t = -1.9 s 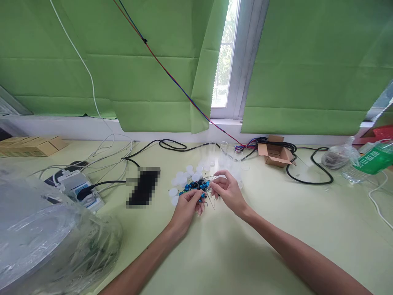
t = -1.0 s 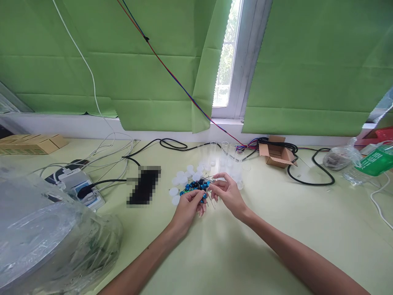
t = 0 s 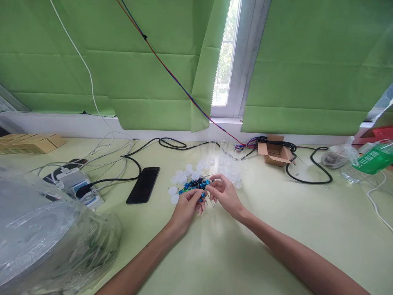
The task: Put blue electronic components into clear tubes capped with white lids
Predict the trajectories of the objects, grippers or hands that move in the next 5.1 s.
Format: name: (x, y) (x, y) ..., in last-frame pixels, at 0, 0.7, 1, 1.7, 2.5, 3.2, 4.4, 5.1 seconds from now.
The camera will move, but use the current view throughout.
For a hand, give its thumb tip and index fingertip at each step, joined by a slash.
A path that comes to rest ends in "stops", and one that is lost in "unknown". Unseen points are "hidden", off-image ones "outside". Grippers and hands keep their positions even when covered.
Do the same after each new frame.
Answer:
blue electronic component with wire leads: (203, 196) (197, 189) (192, 189) (194, 190) (194, 189) (197, 191) (199, 195) (200, 194)
left hand: (205, 188)/(208, 194) (199, 184)/(202, 190) (195, 182)/(199, 185) (197, 184)/(200, 186) (196, 183)/(198, 187) (199, 184)/(201, 188) (202, 186)/(205, 192) (203, 186)/(206, 192)
right hand: (207, 186)/(211, 181) (209, 183)/(207, 180) (205, 199)/(202, 200) (205, 203)/(207, 205) (214, 193)/(210, 194) (211, 191)/(203, 190) (208, 183)/(209, 194) (208, 184)/(209, 195)

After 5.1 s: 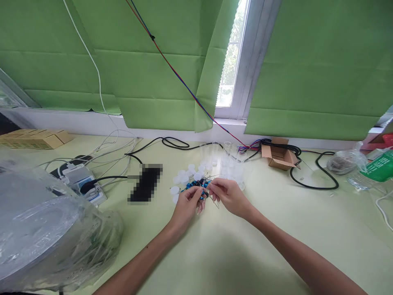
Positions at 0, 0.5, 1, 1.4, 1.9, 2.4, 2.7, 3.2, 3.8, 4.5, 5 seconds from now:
blue electronic component with wire leads: (203, 195) (203, 195) (202, 195) (201, 193) (201, 194) (201, 196) (202, 197) (203, 196) (202, 196) (201, 195) (199, 187)
left hand: (205, 187)/(208, 193) (205, 187)/(207, 196) (204, 187)/(206, 193) (202, 188)/(206, 190) (203, 189)/(206, 191) (203, 192)/(208, 191) (204, 191)/(208, 192) (205, 190)/(208, 192) (204, 189)/(207, 191) (202, 188)/(204, 191) (203, 187)/(203, 185)
right hand: (211, 185)/(211, 196) (211, 188)/(210, 200) (208, 195)/(205, 203) (206, 200)/(202, 209) (204, 202)/(201, 209) (206, 201)/(200, 206) (207, 200)/(199, 203) (209, 199)/(203, 204) (207, 200)/(207, 209) (207, 198)/(213, 211) (217, 186)/(212, 193)

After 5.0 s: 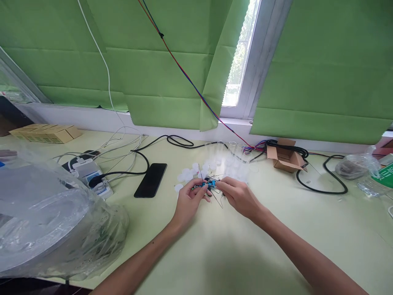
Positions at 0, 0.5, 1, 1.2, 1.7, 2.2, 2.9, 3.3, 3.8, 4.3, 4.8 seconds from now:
left hand: (208, 186)/(208, 183) (209, 188)/(211, 186) (211, 188)/(212, 189) (211, 189)/(212, 190) (211, 188)/(212, 192) (213, 190)/(212, 190) (212, 190)/(213, 190) (213, 191)/(214, 193) (208, 186)/(210, 192) stops
right hand: (223, 185)/(217, 192) (225, 185)/(217, 190) (230, 186)/(216, 187) (230, 187)/(216, 188) (225, 191)/(216, 191) (227, 187)/(216, 188) (220, 186)/(222, 196) (218, 187)/(222, 197) (225, 187)/(217, 184) (225, 188)/(217, 190) (223, 185)/(218, 189)

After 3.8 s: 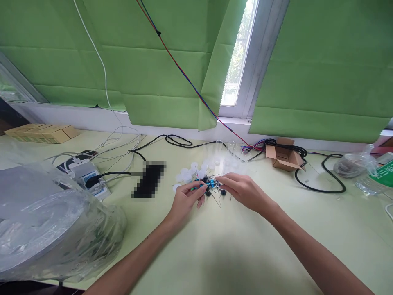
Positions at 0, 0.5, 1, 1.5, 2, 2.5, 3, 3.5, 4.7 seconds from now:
blue electronic component with wire leads: (203, 186) (204, 186) (204, 187) (205, 188) (205, 189) (206, 190) (209, 195) (207, 191) (205, 188)
left hand: (206, 186)/(208, 192) (206, 187)/(208, 192) (208, 189)/(208, 191) (208, 190)/(210, 190) (210, 191)/(211, 192) (211, 191)/(212, 195) (211, 191)/(213, 197) (214, 193)/(214, 196) (209, 189)/(210, 192)
right hand: (223, 187)/(215, 184) (223, 188)/(215, 190) (221, 185)/(216, 189) (220, 183)/(221, 192) (219, 182)/(224, 193) (218, 186)/(227, 196) (218, 192)/(225, 201) (218, 184)/(225, 197) (221, 187)/(220, 190)

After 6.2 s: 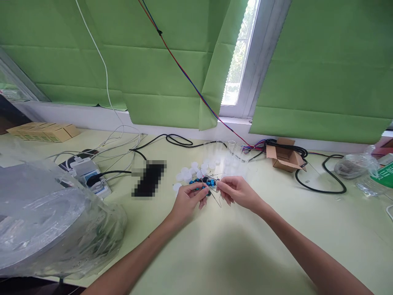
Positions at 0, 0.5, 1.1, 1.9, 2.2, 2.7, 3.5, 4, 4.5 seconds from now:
right hand: (217, 183)/(219, 193) (220, 190)/(215, 190) (220, 188)/(218, 193) (215, 183)/(222, 196) (216, 183)/(222, 195) (214, 188)/(213, 185) (220, 193)/(218, 197) (218, 188)/(218, 198) (218, 189)/(215, 189)

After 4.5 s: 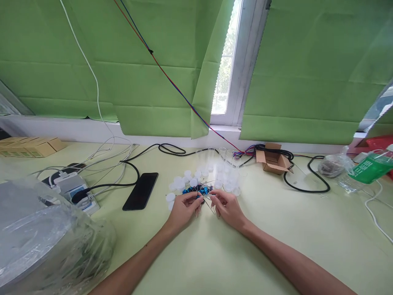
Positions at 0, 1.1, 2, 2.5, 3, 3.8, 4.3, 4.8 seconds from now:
right hand: (212, 197)/(209, 197) (214, 197)/(211, 203) (214, 197)/(211, 191) (214, 198)/(210, 196) (214, 199)/(210, 196) (215, 199)/(212, 199) (216, 198)/(215, 205) (216, 199)/(212, 198)

